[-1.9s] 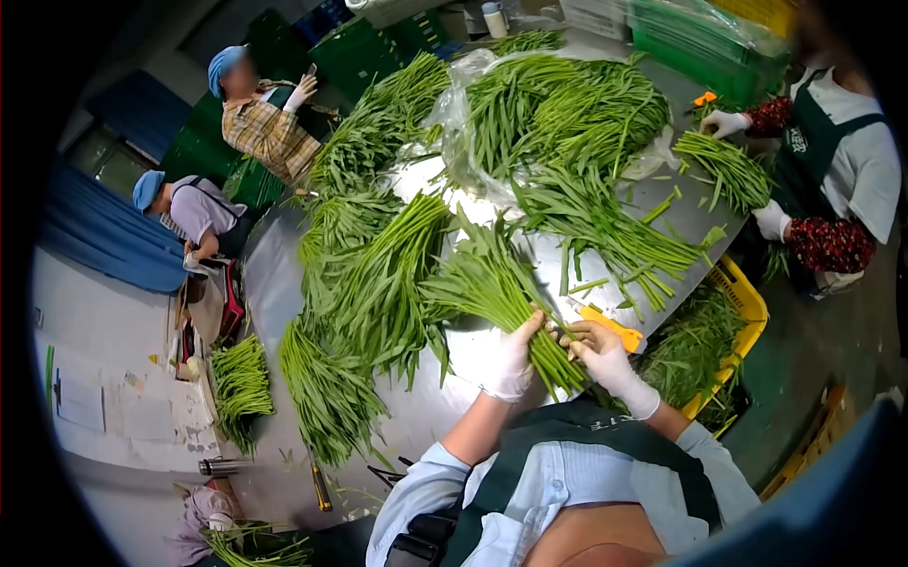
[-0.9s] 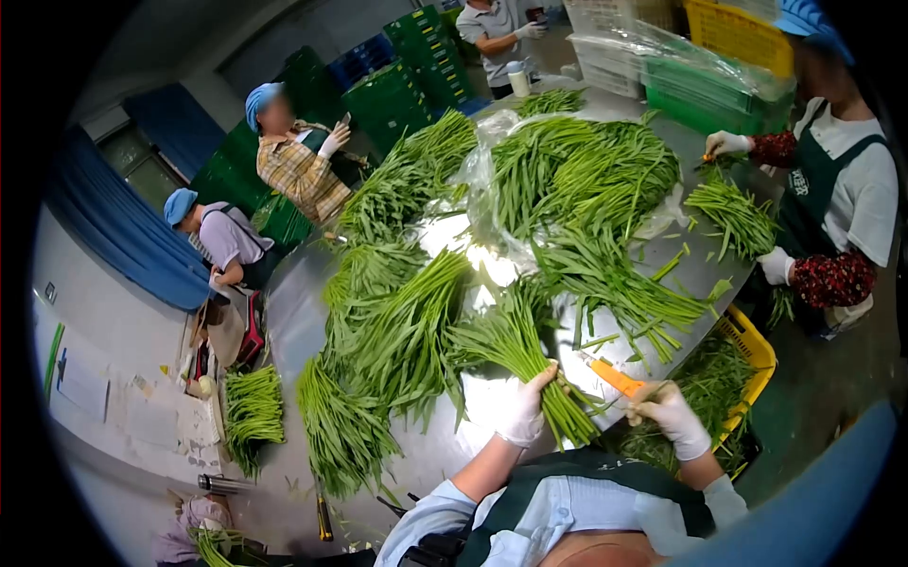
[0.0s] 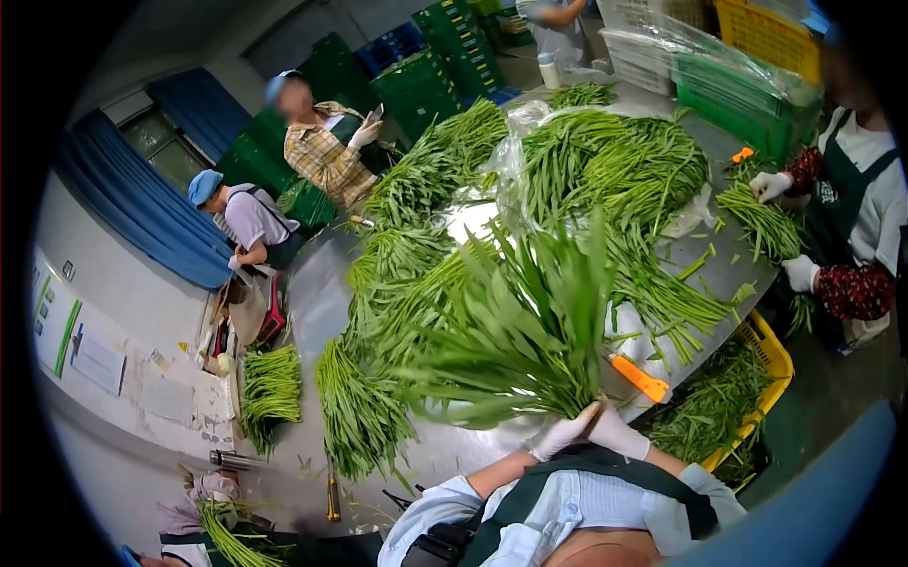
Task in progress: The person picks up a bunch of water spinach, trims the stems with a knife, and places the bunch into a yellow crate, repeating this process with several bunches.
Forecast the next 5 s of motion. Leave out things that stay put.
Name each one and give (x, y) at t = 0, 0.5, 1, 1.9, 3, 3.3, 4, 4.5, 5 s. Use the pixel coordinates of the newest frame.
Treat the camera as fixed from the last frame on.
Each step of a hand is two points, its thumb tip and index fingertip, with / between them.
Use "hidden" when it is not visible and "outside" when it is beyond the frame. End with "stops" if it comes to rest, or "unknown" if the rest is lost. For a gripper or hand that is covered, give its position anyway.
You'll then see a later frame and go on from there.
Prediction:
large bunch of water spinach: (528, 340) (541, 350) (542, 352) (556, 353) (547, 338) (544, 347) (536, 341) (531, 356) (540, 369)
left hand: (595, 406)/(596, 397) (597, 413)/(593, 398) (596, 407)/(596, 396) (600, 407)/(599, 401) (600, 396)/(603, 387) (597, 397)/(603, 398) (576, 372)/(582, 353) (457, 340)/(484, 314) (443, 338)/(486, 308)
right hand: (564, 420)/(561, 400) (565, 422)/(566, 409) (567, 423)/(567, 407) (576, 415)/(579, 406) (576, 409)/(582, 393) (580, 411)/(587, 388) (579, 418)/(580, 401) (605, 432)/(599, 416) (635, 436)/(636, 414)

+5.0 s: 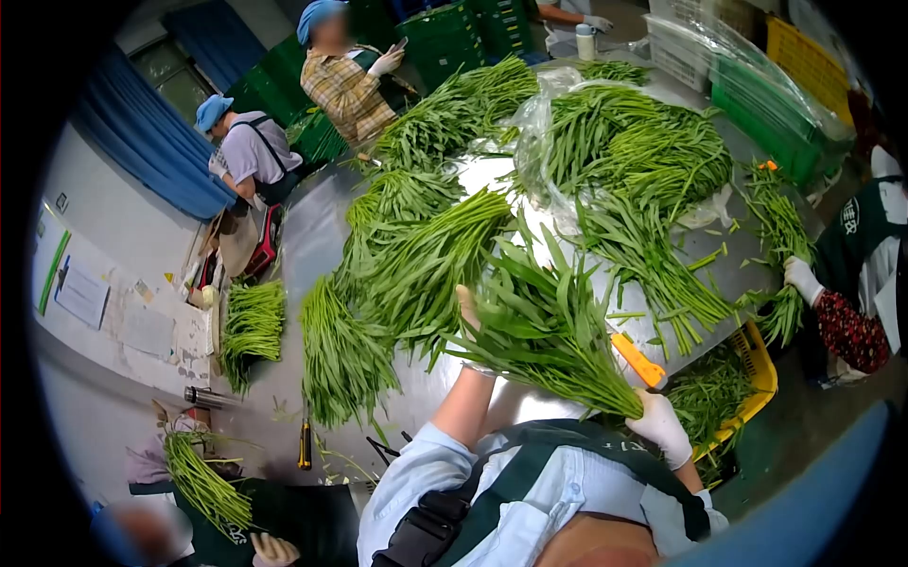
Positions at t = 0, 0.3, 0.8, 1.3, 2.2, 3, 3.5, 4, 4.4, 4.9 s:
large bunch of water spinach: (546, 333) (563, 323) (553, 304) (499, 361) (550, 387) (623, 409) (612, 404) (620, 381) (557, 344) (512, 356)
orange-handled knife: (636, 359) (636, 359) (636, 359) (636, 359) (647, 353) (680, 408) (671, 400) (675, 403) (629, 327) (636, 330)
left hand: (450, 285)/(500, 259) (440, 283)/(496, 253) (620, 402)/(658, 382) (578, 390)/(587, 378) (616, 371)/(607, 369) (676, 414)/(673, 411) (672, 413)/(667, 408) (656, 387)/(663, 369) (621, 364)/(650, 327) (601, 375)/(638, 344)
right hand: (627, 418)/(631, 395) (654, 395)/(656, 371) (613, 387)/(612, 362) (585, 416)/(589, 405) (644, 364)/(648, 353) (686, 411)/(686, 392) (688, 404)/(689, 386) (689, 412)/(700, 391) (653, 361)/(654, 334) (609, 397)/(608, 375)

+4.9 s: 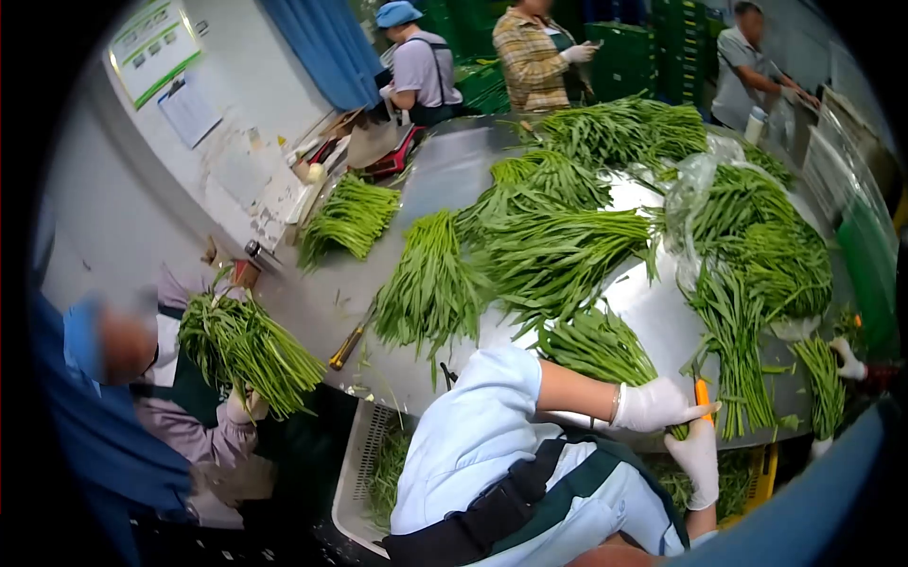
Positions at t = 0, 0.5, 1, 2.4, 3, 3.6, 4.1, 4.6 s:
large bunch of water spinach: (610, 361) (592, 427) (423, 296) (446, 287) (434, 284) stops
loose pile of water spinach: (733, 340) (733, 340) (733, 340) (733, 340) (733, 340) (730, 334) (712, 337) (717, 337)
left hand: (673, 414)/(717, 401) (593, 451)/(621, 443) (430, 280)/(437, 275) (468, 214)/(459, 194) (650, 419)/(668, 401) (647, 443)/(665, 432) (643, 413)/(649, 406) (690, 452)/(714, 442)
right hand: (670, 436)/(678, 416) (687, 449)/(691, 428) (628, 397)/(631, 376) (627, 402)/(628, 395) (725, 424)/(742, 414) (745, 401)/(758, 388) (752, 392)/(756, 384) (738, 400)/(741, 394)

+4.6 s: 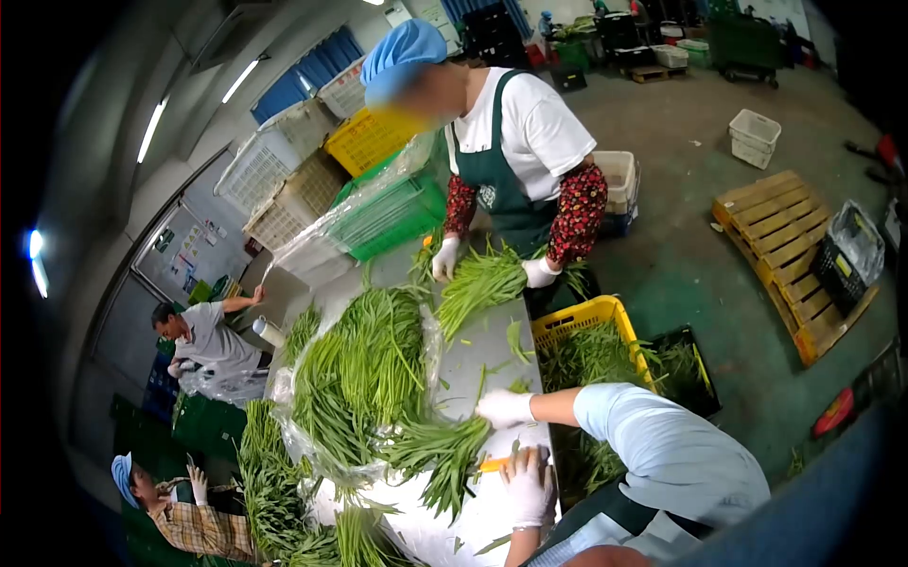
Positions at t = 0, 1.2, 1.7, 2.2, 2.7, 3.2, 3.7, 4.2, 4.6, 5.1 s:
loose pile of water spinach: (440, 451) (427, 503) stops
small bunch of water spinach: hidden hidden hidden hidden (453, 518) (452, 530) (482, 513) (485, 520) (474, 517) (432, 544)
left hand: (548, 468)/(535, 448) (507, 538)/(495, 530) (530, 532)/(520, 525) (520, 530)/(509, 523) (478, 520)/(481, 513) (466, 529)/(467, 526) (496, 519)/(500, 514) (511, 519)/(519, 515) (501, 518)/(499, 516) (441, 538)/(444, 536)
right hand: (495, 421)/(489, 417) (486, 430)/(485, 433) (525, 453)/(518, 448) (483, 433)/(481, 434) (503, 492)/(496, 494) (512, 517)/(506, 516) (493, 502)/(488, 508) (496, 516)/(494, 519) (492, 504)/(490, 507) (570, 479)/(562, 473)

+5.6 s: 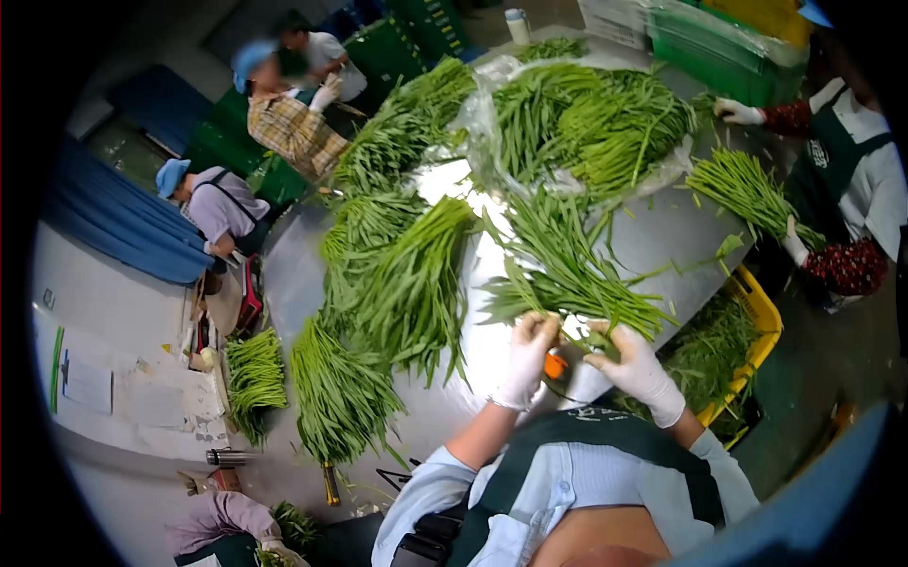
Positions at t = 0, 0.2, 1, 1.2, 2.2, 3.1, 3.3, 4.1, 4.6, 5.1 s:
small bunch of water spinach: (539, 312) (551, 315) (521, 312) (521, 312) (528, 293) (555, 294) (557, 292) (600, 309) (593, 305) (494, 293)
left hand: (554, 321)/(558, 321) (563, 328)/(574, 329) (521, 312)/(536, 308) (518, 314)/(532, 308) (537, 298)/(546, 289) (566, 303)/(569, 301) (567, 305)/(572, 304) (607, 336)/(610, 329) (596, 325)/(603, 326) (491, 290)/(498, 287)
right hand: (592, 355)/(596, 332) (582, 347)/(581, 338) (663, 327)/(671, 303) (642, 331)/(644, 318) (630, 303)/(626, 302) (636, 345)/(631, 333) (614, 369)/(607, 363) (609, 328)/(603, 325) (623, 324)/(615, 327) (641, 357)/(640, 347)

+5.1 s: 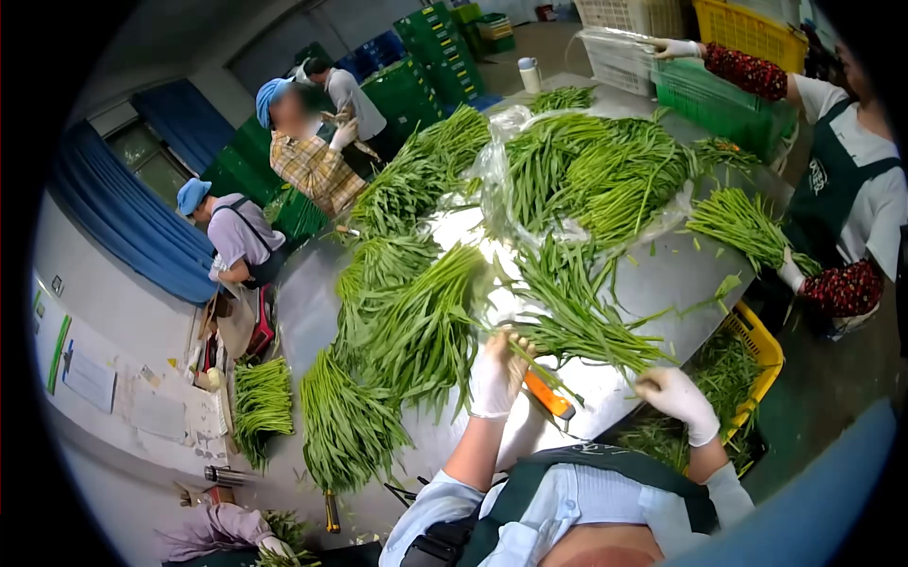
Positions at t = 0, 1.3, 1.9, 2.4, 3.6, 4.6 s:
small bunch of water spinach: (504, 333) (532, 328) (566, 329) (493, 324) (515, 324) (577, 330)
left hand: (502, 331)/(508, 328) (565, 345)/(570, 336) (589, 362)/(588, 360) (516, 329)/(521, 331) (537, 334)/(542, 331) (591, 363)/(591, 357)
right hand: (640, 392)/(640, 384) (591, 359)/(594, 355) (599, 346)/(585, 342) (639, 416)/(640, 410) (634, 348)/(630, 346) (597, 346)/(588, 347)

